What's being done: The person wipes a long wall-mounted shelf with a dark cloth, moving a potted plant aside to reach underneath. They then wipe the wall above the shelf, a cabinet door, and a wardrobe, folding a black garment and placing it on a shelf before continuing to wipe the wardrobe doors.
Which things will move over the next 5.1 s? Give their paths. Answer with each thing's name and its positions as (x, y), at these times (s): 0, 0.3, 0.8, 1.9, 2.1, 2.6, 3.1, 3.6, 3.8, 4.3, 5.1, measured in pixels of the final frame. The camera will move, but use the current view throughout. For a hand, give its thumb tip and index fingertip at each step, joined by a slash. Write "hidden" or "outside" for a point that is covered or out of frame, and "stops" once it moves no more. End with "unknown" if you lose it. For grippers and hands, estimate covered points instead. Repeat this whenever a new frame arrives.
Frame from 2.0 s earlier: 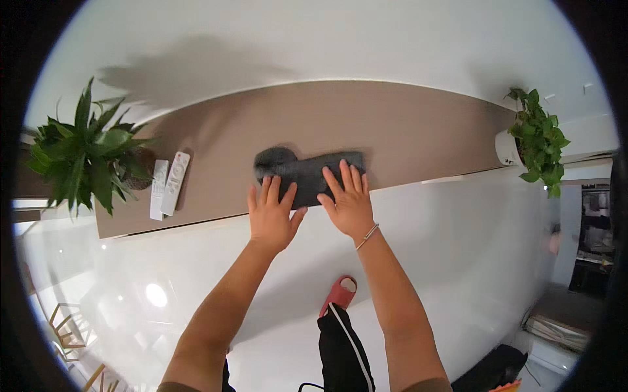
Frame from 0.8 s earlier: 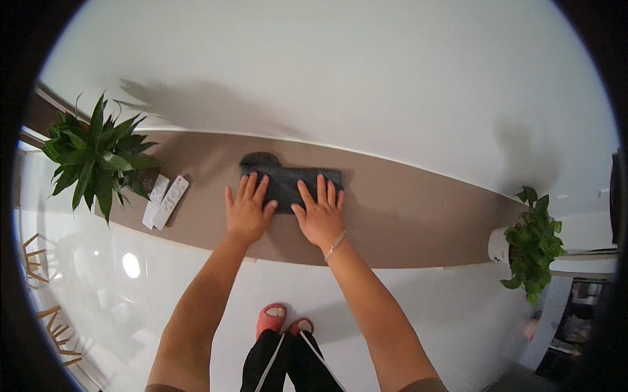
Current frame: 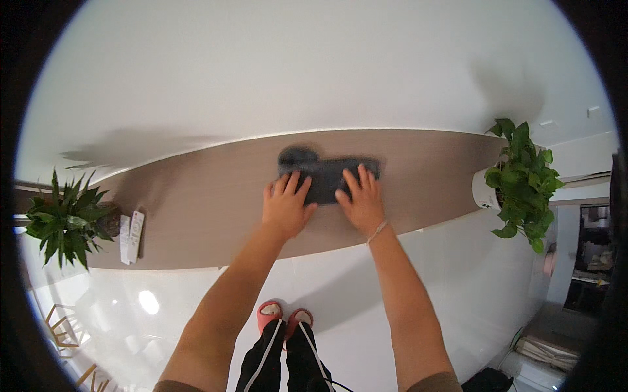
dark gray cloth: (329, 176) (291, 243) hidden (425, 181) (426, 189) (396, 188) (379, 226) (355, 195) (374, 168) (438, 138) (440, 213)
left hand: (313, 206)/(307, 179) (279, 279)/(270, 250) unknown
right hand: (337, 195)/(346, 172) (299, 262)/(307, 233) unknown

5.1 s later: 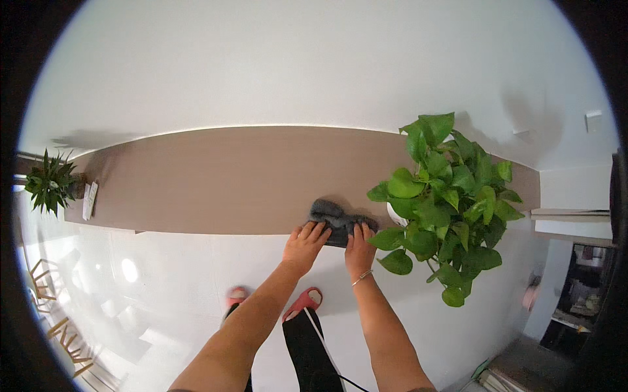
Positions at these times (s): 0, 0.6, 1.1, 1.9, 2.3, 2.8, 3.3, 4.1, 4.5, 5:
dark gray cloth: (342, 223) (330, 216) (315, 213) hidden hidden hidden (466, 225) (485, 218) (476, 216) (467, 211)
left hand: (316, 247)/(328, 229) (307, 249)/(313, 222) (294, 247)/(295, 223) (370, 244)/(367, 230) (380, 249)/(373, 233) (376, 246)/(372, 233) (347, 224)/(344, 214) unknown
right hand: (350, 235)/(357, 225) (344, 228)/(351, 215) (322, 226)/(332, 205) (393, 242)/(396, 229) (416, 234)/(417, 222) (419, 226)/(418, 215) (472, 230)/(476, 221) (495, 219)/(497, 213) (488, 217)/(490, 210) (480, 212)/(482, 204)

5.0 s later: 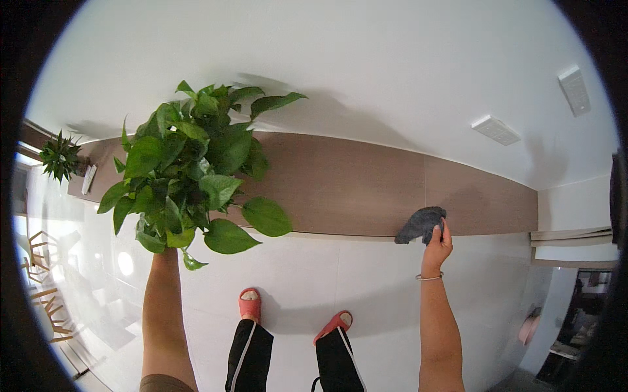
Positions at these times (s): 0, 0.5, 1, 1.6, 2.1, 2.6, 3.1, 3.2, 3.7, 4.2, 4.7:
dark gray cloth: (421, 224) (385, 202) (384, 212) (335, 196) (343, 225) (309, 149) (417, 171) (437, 177) (415, 232) (389, 170) (375, 224)
right hand: (436, 226)/(441, 217) (408, 218)/(414, 204) (396, 233)/(397, 217) (342, 214)/(346, 195) (353, 245)/(354, 226) (316, 165)/(317, 147) (424, 183)/(425, 168) (441, 186)/(442, 173) (420, 246)/(424, 229) (397, 186)/(396, 170) (388, 246)/(387, 227)

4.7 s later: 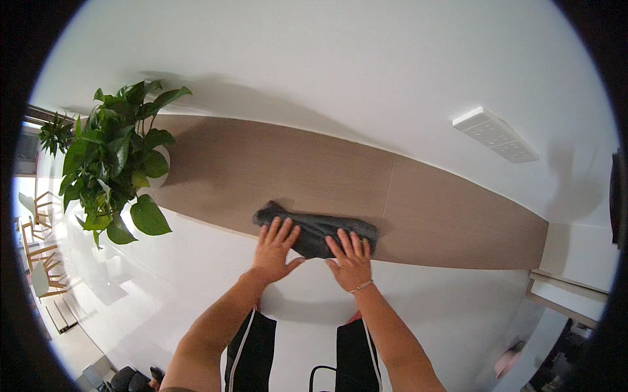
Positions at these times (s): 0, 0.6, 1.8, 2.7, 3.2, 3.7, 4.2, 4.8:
dark gray cloth: (316, 232) (313, 229) (238, 205) (275, 200) (285, 274) (281, 259) (334, 253) (303, 260)
left hand: (303, 260)/(299, 227) (294, 252)/(293, 225) (131, 207)/(134, 198) (142, 188)/(152, 181) (157, 199)/(167, 192) (206, 251)/(204, 240) (312, 275)/(318, 250) (279, 288)/(280, 254)
right hand: (329, 262)/(331, 239) (319, 256)/(325, 234) (249, 215)/(247, 203) (300, 223)/(316, 201) (305, 298)/(319, 282) (306, 293)/(300, 276) (344, 291)/(350, 269) (309, 292)/(319, 267)

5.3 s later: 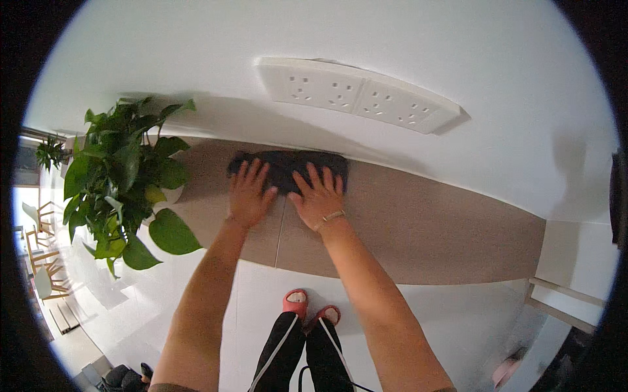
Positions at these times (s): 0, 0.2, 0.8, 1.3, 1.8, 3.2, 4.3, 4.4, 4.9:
dark gray cloth: (289, 170) (294, 167) (387, 256) (254, 214) (329, 259) (464, 236) (410, 268) (429, 273) (428, 244)
left hand: (274, 193)/(265, 166) (281, 188)/(270, 163) (373, 286)/(375, 254) (237, 241)/(231, 216) (310, 289)/(306, 258) (452, 266)/(455, 238) (396, 294)/(394, 269) (417, 301)/(414, 276) (416, 273)/(415, 250)
right hand: (294, 198)/(298, 176) (307, 192)/(311, 169) (394, 277)/(405, 258) (263, 242)/(266, 216) (342, 290)/(344, 268) (465, 255)/(472, 237) (422, 289)/(426, 269) (437, 295)/(442, 277) (436, 260)/(440, 240)

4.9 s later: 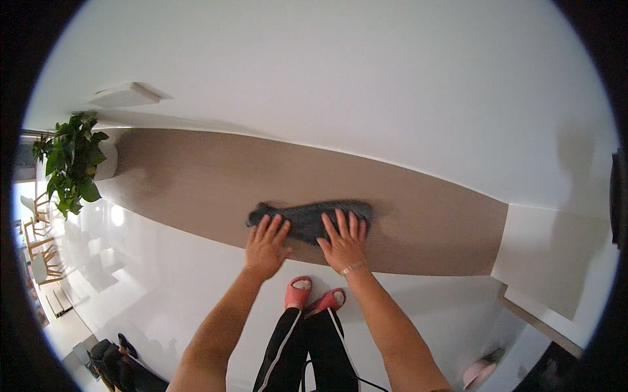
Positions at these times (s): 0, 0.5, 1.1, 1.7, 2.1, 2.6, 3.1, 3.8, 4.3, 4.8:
dark gray cloth: (309, 220) (298, 198) (437, 193) (452, 263) (420, 202) (435, 264) (422, 197) (477, 201) (458, 258) (371, 249)
left hand: (293, 252)/(291, 225) (285, 242)/(277, 213) (426, 217)/(423, 188) (440, 287)/(443, 260) (402, 229)/(402, 201) (422, 294)/(424, 266) (405, 229)/(405, 199) (471, 233)/(474, 209) (441, 280)/(451, 260) (343, 257)/(351, 248)
right hand: (322, 241)/(328, 218) (304, 214)/(307, 191) (446, 207)/(448, 190) (454, 275)/(462, 259) (423, 225)/(431, 204) (436, 283)/(446, 267) (435, 210)/(434, 192) (485, 207)/(491, 195) (459, 271)/(470, 261) (385, 263)/(387, 252)

